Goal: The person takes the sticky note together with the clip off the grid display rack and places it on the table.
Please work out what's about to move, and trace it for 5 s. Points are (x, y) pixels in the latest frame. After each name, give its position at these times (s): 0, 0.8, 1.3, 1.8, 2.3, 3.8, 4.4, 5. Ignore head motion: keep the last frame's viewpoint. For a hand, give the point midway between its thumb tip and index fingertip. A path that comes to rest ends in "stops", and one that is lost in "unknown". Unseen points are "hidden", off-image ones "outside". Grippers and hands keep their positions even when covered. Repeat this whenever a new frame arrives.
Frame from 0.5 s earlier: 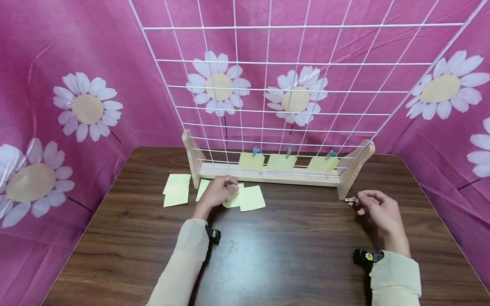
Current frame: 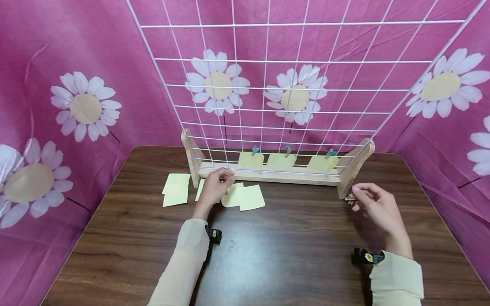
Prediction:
wooden clip with blue heart: (255, 151) (255, 151) (255, 151) (255, 151) (255, 151) (256, 153) (257, 153) (264, 158)
left hand: (238, 177) (237, 166) (239, 162) (241, 160) (242, 158) (245, 161) (244, 165) (243, 168)
right hand: (360, 191) (325, 175) (286, 162) (267, 155) (257, 151) (259, 153) (262, 152) (271, 157)

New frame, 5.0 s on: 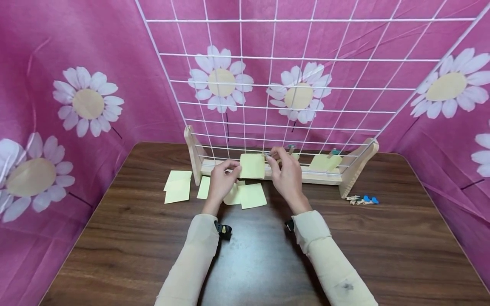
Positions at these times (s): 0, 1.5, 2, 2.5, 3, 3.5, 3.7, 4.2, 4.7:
yellow sticky note: (253, 166) (258, 173) (260, 177) (264, 182) (265, 186) (267, 188) (268, 189) (270, 192) (271, 193)
wooden clip with blue heart: (267, 156) (300, 163) (312, 164) (328, 168) (347, 171) (365, 181) (369, 186) (364, 192) (363, 194)
left hand: (245, 166) (250, 174) (253, 177) (257, 182) (258, 185) (260, 187) (262, 188) (265, 190) (266, 190)
right hand: (274, 155) (310, 162) (323, 165) (342, 168) (359, 172) (380, 183) (383, 187) (378, 193) (377, 193)

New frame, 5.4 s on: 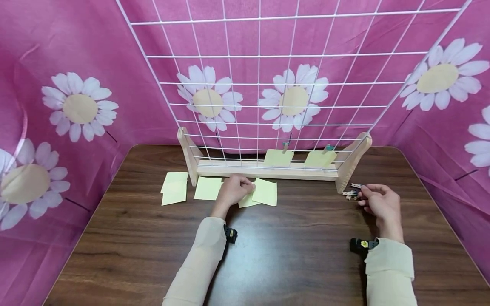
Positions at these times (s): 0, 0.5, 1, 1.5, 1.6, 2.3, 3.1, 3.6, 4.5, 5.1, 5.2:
yellow sticky note: (279, 158) (279, 158) (279, 158) (279, 158) (279, 158) (277, 160) (278, 162) (274, 164) (270, 170) (266, 175) (267, 178)
wooden clip with green heart: (286, 147) (286, 147) (286, 147) (286, 147) (286, 147) (286, 149) (286, 147) (288, 146) (300, 152) (330, 167) (337, 169)
left hand: (259, 187) (260, 173) (261, 162) (267, 160) (269, 159) (273, 161) (273, 163) (267, 166) (262, 171) (259, 174) (260, 177)
right hand: (373, 188) (355, 182) (314, 167) (295, 150) (293, 148) (291, 147) (291, 145) (294, 145) (308, 150) (340, 167) (347, 169)

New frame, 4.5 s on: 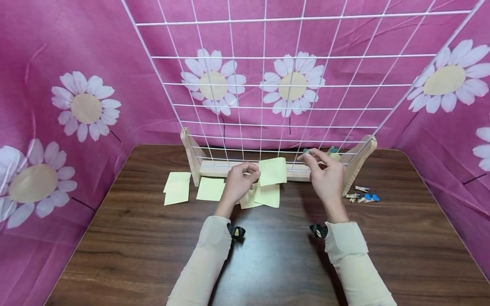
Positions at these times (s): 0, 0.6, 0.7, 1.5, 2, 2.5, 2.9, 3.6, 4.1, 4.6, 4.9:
yellow sticky note: (273, 172) (270, 176) (270, 179) (273, 187) (278, 190) (281, 191) (282, 192) (283, 196) (290, 200) stops
wooden clip with green heart: (304, 154) (334, 169) (341, 172) (362, 187) (363, 189) (364, 191) (364, 193) (363, 197) (362, 196) (362, 196) hidden
left hand: (265, 172) (262, 176) (263, 178) (265, 186) (269, 188) (272, 189) (273, 190) (274, 193) (274, 188) (286, 176) (300, 171)
right hand: (312, 152) (344, 169) (351, 172) (375, 187) unknown

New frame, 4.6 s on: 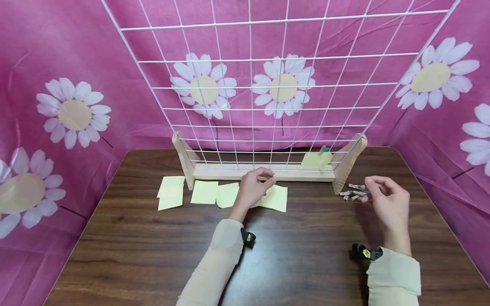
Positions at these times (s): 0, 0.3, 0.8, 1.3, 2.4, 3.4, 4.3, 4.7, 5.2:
yellow sticky note: (316, 160) (316, 160) (316, 160) (316, 160) (315, 161) (310, 165) (291, 192) (290, 197) (291, 201)
wooden clip with teal heart: (324, 150) (324, 150) (324, 150) (325, 149) (324, 151) (323, 153) (347, 169) (361, 183) (361, 195)
left hand: (280, 178) (293, 172) (305, 162) (310, 161) (315, 157) (305, 162) (286, 183) (284, 189) (284, 194)
right hand: (374, 180) (359, 171) (341, 150) (331, 146) (328, 147) (330, 149) (360, 166) (377, 183) (375, 197)

